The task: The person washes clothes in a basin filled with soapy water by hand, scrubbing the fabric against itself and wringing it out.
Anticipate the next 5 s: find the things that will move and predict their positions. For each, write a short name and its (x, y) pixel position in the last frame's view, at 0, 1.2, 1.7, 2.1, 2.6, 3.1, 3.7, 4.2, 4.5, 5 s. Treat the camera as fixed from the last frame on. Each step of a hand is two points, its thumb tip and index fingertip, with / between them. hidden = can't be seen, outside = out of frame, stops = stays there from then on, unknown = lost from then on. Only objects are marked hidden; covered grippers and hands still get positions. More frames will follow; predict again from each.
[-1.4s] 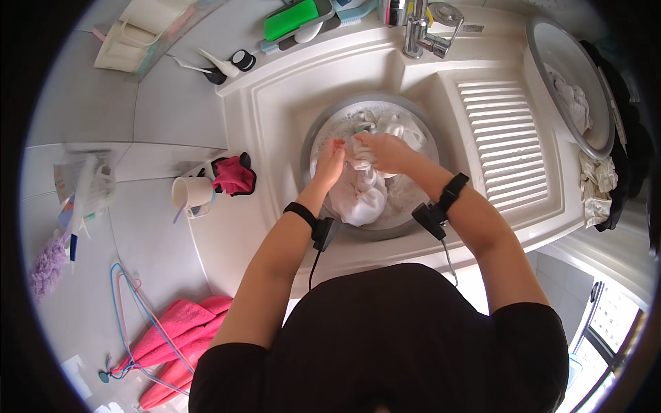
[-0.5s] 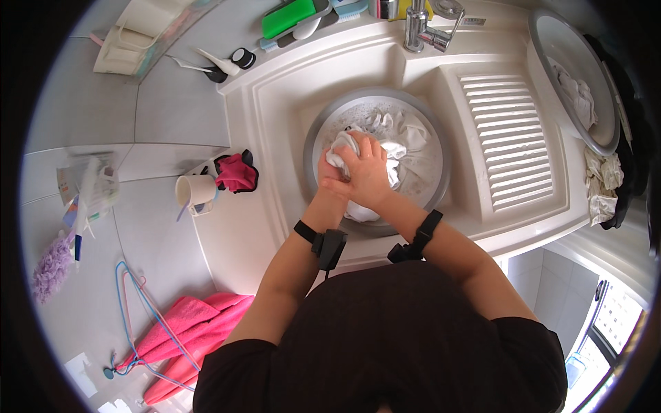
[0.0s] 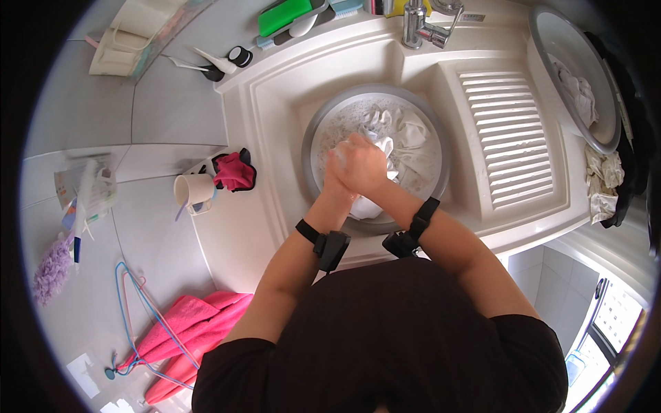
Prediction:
white shirt with green print: (366, 181) (375, 167) (358, 174) (375, 199) (379, 193) (393, 174) (384, 168) (381, 172) (384, 174) (370, 183)
left hand: (341, 145)/(354, 137) (351, 188)/(349, 160) (315, 176)/(300, 170) (359, 193)/(361, 188) (362, 190)/(371, 181) (375, 156)/(372, 135) (304, 153)/(303, 142) (299, 154)/(298, 143) (304, 151)/(305, 142) (366, 155)/(362, 144)
right hand: (331, 157)/(339, 152) (415, 156)/(403, 132) (413, 159)/(417, 145) (383, 181)/(373, 148) (404, 175)/(396, 161) (432, 153)/(409, 141) (481, 121)/(466, 106) (471, 119)/(456, 106) (462, 119)/(451, 107) (360, 153)/(362, 118)

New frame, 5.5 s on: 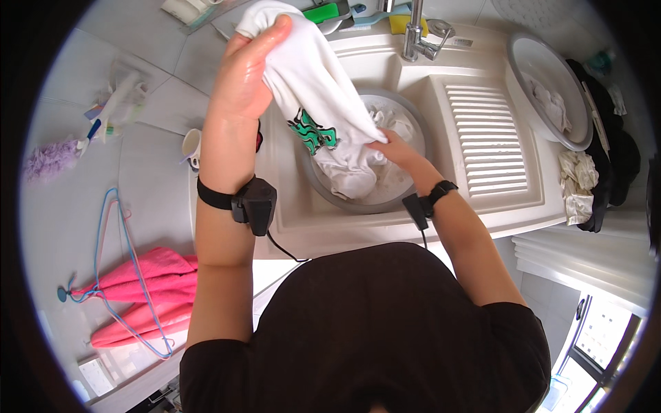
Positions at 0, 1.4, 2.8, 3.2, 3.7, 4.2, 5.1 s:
white shirt with green print: (318, 103) (359, 167) (365, 167) (358, 150) (366, 168) (355, 153) (357, 162)
left hand: (277, 21)/(287, 12) (344, 184)/(348, 145) (369, 166)/(362, 158) (352, 128)/(355, 135) (361, 166)/(355, 155) (345, 132)/(350, 143) (359, 146)/(352, 148)
right hand: (365, 147)/(365, 130) (365, 172)/(361, 137) (378, 174)/(376, 164) (368, 159)/(374, 138) (374, 181)/(370, 169) (365, 159)/(368, 134) (366, 169)/(363, 150)

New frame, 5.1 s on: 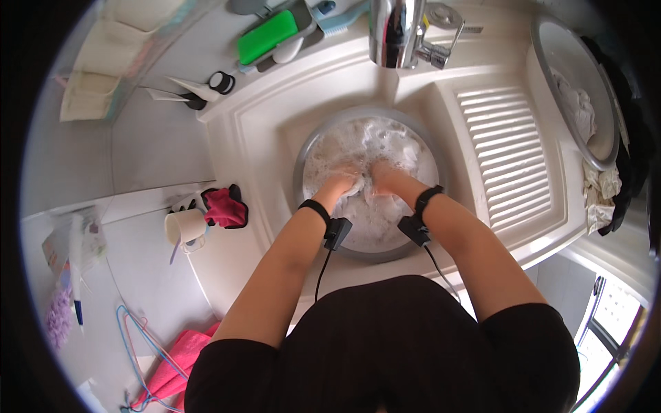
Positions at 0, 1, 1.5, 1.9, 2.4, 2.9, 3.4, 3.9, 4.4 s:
white shirt with green print: (364, 184) (373, 191) (365, 181) (352, 193) (368, 201) (362, 202) (344, 199) (355, 178) (363, 191)
left hand: (364, 168)/(355, 168) (365, 195)/(357, 184) (351, 186)/(355, 172) (290, 230)/(292, 204) (356, 212)/(330, 166) (349, 215)/(352, 184) (307, 205)/(309, 164) (313, 179)/(310, 152) (367, 205)/(365, 177)
right hand: (375, 192)/(368, 167) (387, 198)/(386, 183) (396, 209)/(390, 173) (377, 182)/(370, 162) (382, 193)/(390, 182) (379, 201)/(379, 168) (383, 218)/(368, 164) (393, 148)/(388, 132) (382, 204)/(377, 176)

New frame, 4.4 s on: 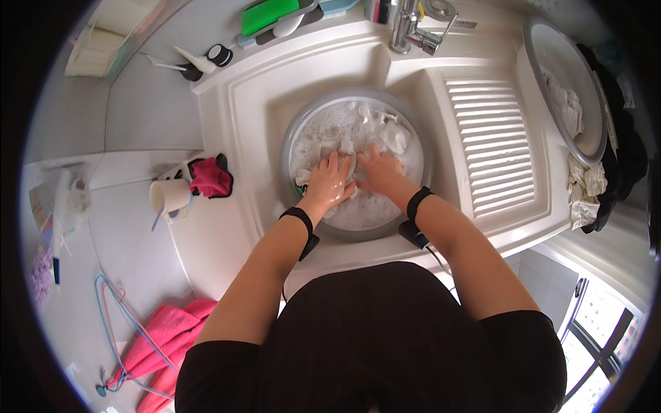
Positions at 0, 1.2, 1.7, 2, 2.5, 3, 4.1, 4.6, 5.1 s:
white shirt with green print: (346, 170) (358, 182) (347, 166) (354, 172) (350, 177) (355, 176) (354, 169) (348, 169) (338, 171)
left hand: (349, 184)/(348, 156) (346, 177)/(349, 160) (325, 152)/(325, 143) (340, 187)/(348, 174) (341, 165)/(338, 164) (349, 194)/(353, 173) (348, 189)/(351, 169) (344, 205)/(339, 158) (319, 189)/(316, 163)
right hand: (365, 185)/(361, 157) (368, 178)/(360, 168) (373, 156)/(377, 145) (378, 183)/(367, 167) (374, 168)/(371, 160) (372, 185)/(363, 163) (371, 176)/(361, 165) (371, 171)/(366, 154) (365, 154)/(365, 131)

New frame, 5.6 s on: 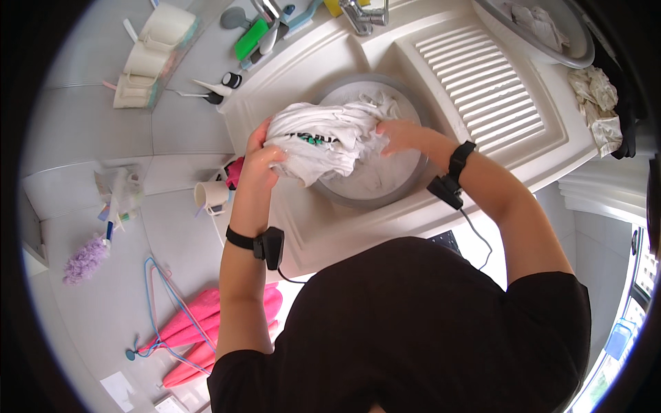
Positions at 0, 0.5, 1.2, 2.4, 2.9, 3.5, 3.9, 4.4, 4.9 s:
white shirt with green print: (322, 139) (308, 138) (362, 139) (362, 143) (366, 157) (357, 157) (365, 159) (371, 156) (350, 145)
left hand: (282, 155)/(287, 114) (246, 155)/(258, 116) (335, 148)/(325, 140) (359, 151)/(354, 130) (370, 167)/(355, 137) (359, 143)/(354, 133) (365, 177)/(363, 160) (364, 163)/(362, 161) (333, 125)/(337, 120)
right hand: (385, 155)/(379, 134) (360, 133)/(359, 125) (379, 116)/(392, 110) (376, 142)/(375, 128) (385, 165)/(371, 142) (371, 146)/(372, 136) (385, 156)/(368, 139) (385, 153)/(379, 146) (368, 153)/(371, 140)

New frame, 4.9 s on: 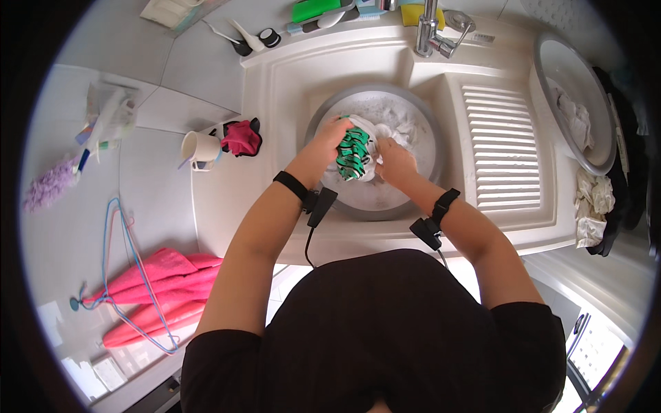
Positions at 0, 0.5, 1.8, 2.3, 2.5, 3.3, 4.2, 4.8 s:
white shirt with green print: (359, 150) (363, 148) (368, 150) (368, 145) (368, 144) (378, 158) (372, 168) (366, 152)
left hand: (352, 124)/(357, 121) (361, 159)/(352, 147) (348, 130)/(347, 133) (346, 123)/(352, 129) (347, 120)/(353, 125) (359, 116)/(372, 115) (361, 122)/(378, 121) (328, 114)/(354, 114)
right hand: (373, 164)/(381, 152) (383, 163)/(384, 160) (389, 128)/(386, 130) (386, 109)/(375, 102) (372, 136)/(378, 110) (366, 116)/(373, 123) (355, 124)/(361, 131) (399, 122)/(393, 124)

